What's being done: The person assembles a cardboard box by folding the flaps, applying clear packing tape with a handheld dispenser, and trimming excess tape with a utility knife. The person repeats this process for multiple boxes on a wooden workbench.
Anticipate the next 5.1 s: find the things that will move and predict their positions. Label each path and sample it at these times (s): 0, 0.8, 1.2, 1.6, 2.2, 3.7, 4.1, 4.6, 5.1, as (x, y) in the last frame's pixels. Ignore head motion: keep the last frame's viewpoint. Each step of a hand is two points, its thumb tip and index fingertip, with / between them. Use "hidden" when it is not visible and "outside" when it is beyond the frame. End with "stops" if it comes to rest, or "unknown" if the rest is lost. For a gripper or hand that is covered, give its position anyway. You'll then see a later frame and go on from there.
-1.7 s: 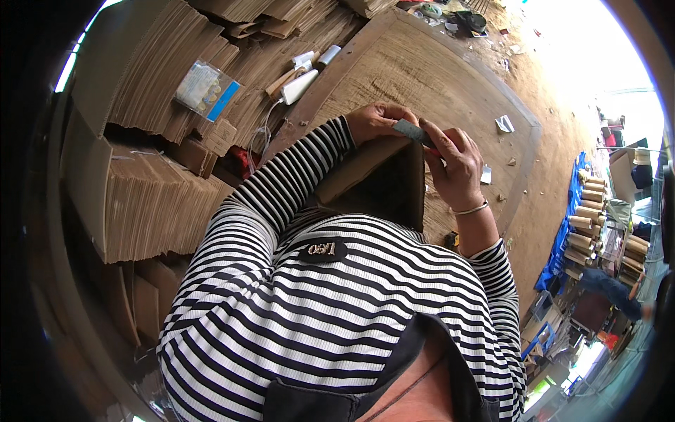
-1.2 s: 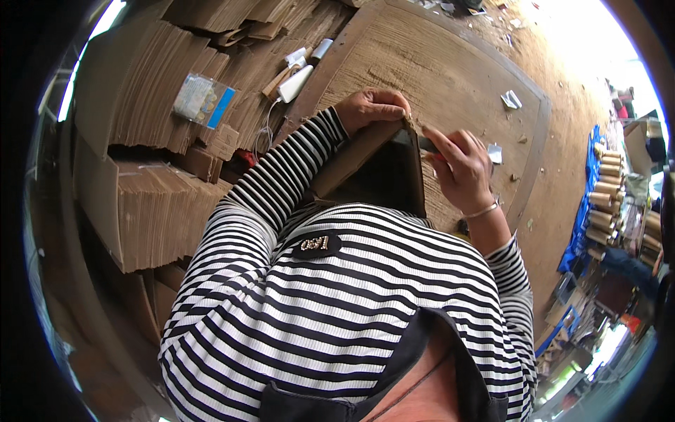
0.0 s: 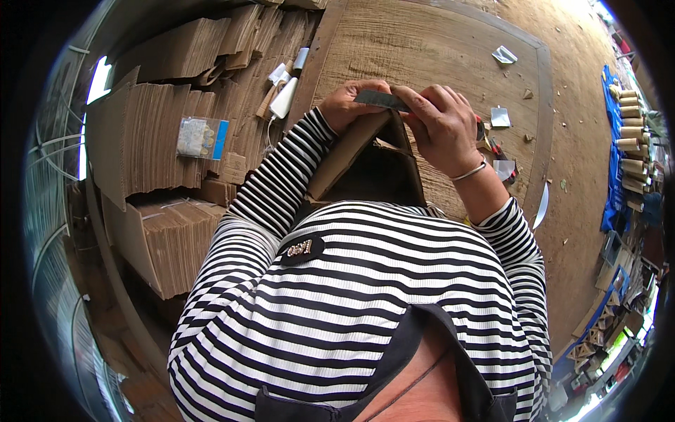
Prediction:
triangular cardboard box: (371, 160) (370, 161) (371, 162) (372, 159) (355, 157) (381, 158) (371, 161) (382, 159) (382, 166)
red utility knife: (397, 103) (432, 142) (439, 163) (445, 181) (490, 174) (522, 194) stops
left hand: (385, 105)/(392, 101) (387, 101)/(392, 109) (383, 98)/(391, 106) (377, 91)/(385, 98) (337, 118)/(325, 87) (343, 142)/(341, 127) (349, 137)/(347, 122) (369, 99)/(401, 107) (393, 102)/(417, 109)
right hand: (408, 113)/(396, 90) (434, 151)/(426, 131) (434, 170)/(428, 150) (438, 184)/(433, 167) (480, 182)/(485, 172) (487, 147)/(492, 135) (386, 145)/(392, 102) (396, 146)/(405, 104) (401, 152)/(411, 112)

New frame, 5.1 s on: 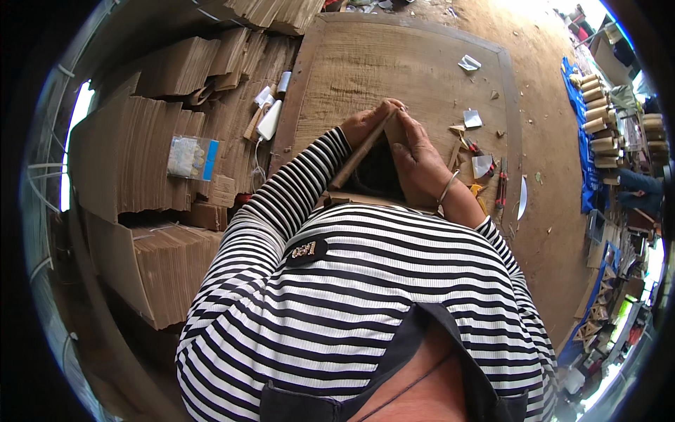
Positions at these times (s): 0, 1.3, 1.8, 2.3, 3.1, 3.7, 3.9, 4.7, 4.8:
triangular cardboard box: (380, 164) (378, 137) (362, 155) (363, 151) (367, 154) (367, 144) (362, 134) (364, 121) (367, 126)
yellow tape dispenser: (478, 196) (478, 196) (478, 196) (478, 196) (459, 154) (436, 129) (429, 134) (438, 136) (440, 136)
left hand: (385, 104)/(405, 111) (350, 115)/(345, 101) (368, 112)/(366, 92) (364, 107)/(359, 97) (384, 109)/(373, 99) (383, 115)/(380, 123) (375, 90)/(380, 123) (350, 102)/(341, 116) (356, 108)/(345, 120)
right hand: (396, 148)/(401, 112) (397, 101)/(411, 93) (392, 168)/(401, 155) (444, 176)/(446, 158) (467, 161)/(466, 131) (444, 147)/(446, 104) (441, 145)/(438, 100) (450, 138)/(424, 85) (451, 138)/(425, 89)

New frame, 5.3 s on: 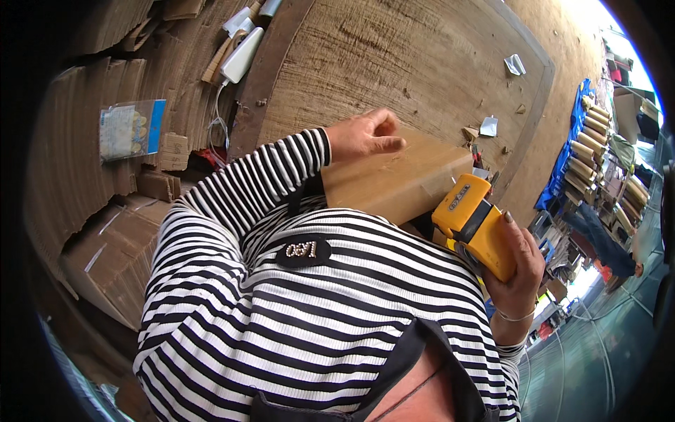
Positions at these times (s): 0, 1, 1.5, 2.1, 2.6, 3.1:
triangular cardboard box: (392, 177) (417, 215) (403, 223) (389, 224) (379, 210) (380, 208)
yellow tape dispenser: (475, 224) (490, 232) (445, 215) (449, 217) (466, 216) (465, 195)
left hand: (402, 144)/(396, 133) (464, 184)/(454, 175) (425, 189)/(416, 186) (420, 180)/(424, 174) (423, 167)/(427, 160) (418, 166)/(430, 154)
right hand: (489, 262)/(505, 214) (482, 245)/(503, 218) (441, 215)/(446, 190) (454, 206)/(433, 184) (466, 199)/(439, 171) (457, 195)/(467, 162)

